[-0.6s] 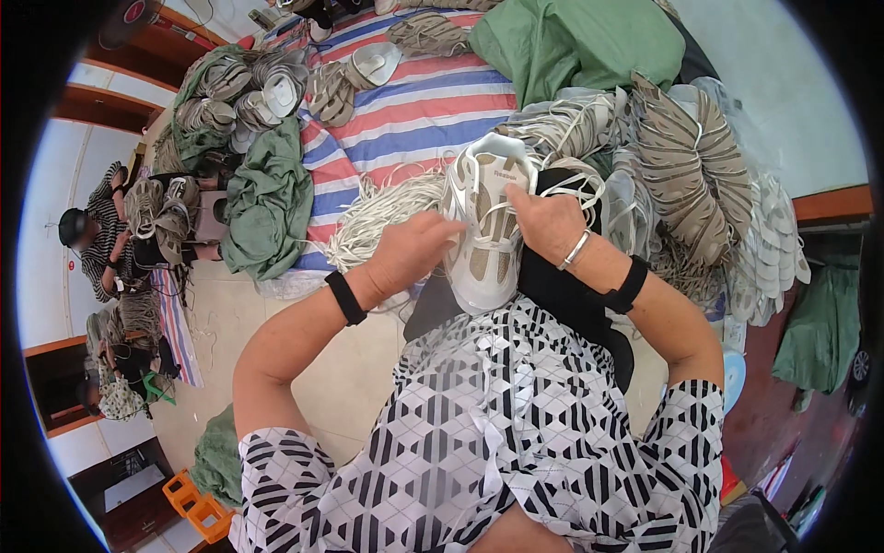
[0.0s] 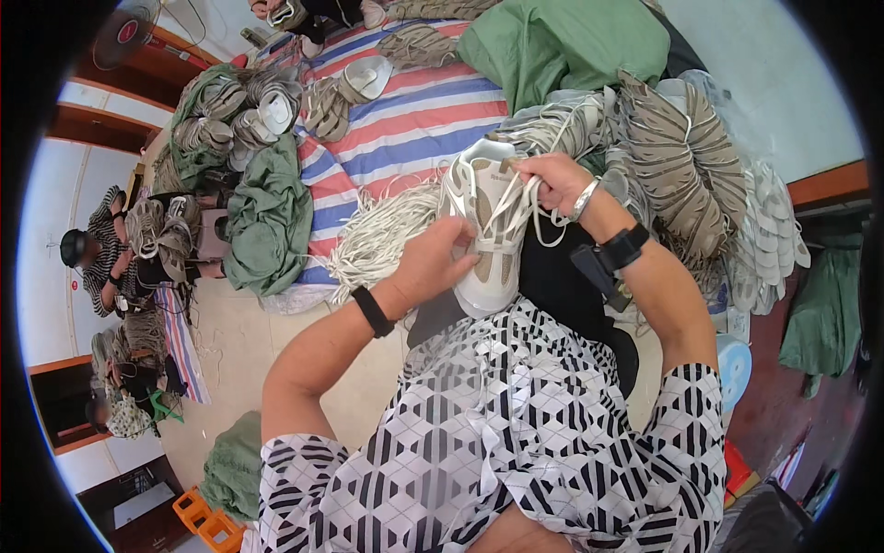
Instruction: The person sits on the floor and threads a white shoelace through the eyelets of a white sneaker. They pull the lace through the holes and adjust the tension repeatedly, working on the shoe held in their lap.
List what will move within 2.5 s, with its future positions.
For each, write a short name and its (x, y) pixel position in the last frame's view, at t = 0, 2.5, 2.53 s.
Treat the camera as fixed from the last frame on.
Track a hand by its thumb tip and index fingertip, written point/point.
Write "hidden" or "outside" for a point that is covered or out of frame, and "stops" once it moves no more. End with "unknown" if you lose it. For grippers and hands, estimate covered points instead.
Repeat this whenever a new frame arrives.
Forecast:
white shoelace: (511, 218) (492, 240) (492, 241)
left hand: (471, 257)/(470, 230) (457, 239)/(462, 252) (458, 239)/(463, 251)
right hand: (512, 159)/(525, 175) (528, 239)/(532, 239) (528, 238)/(532, 239)

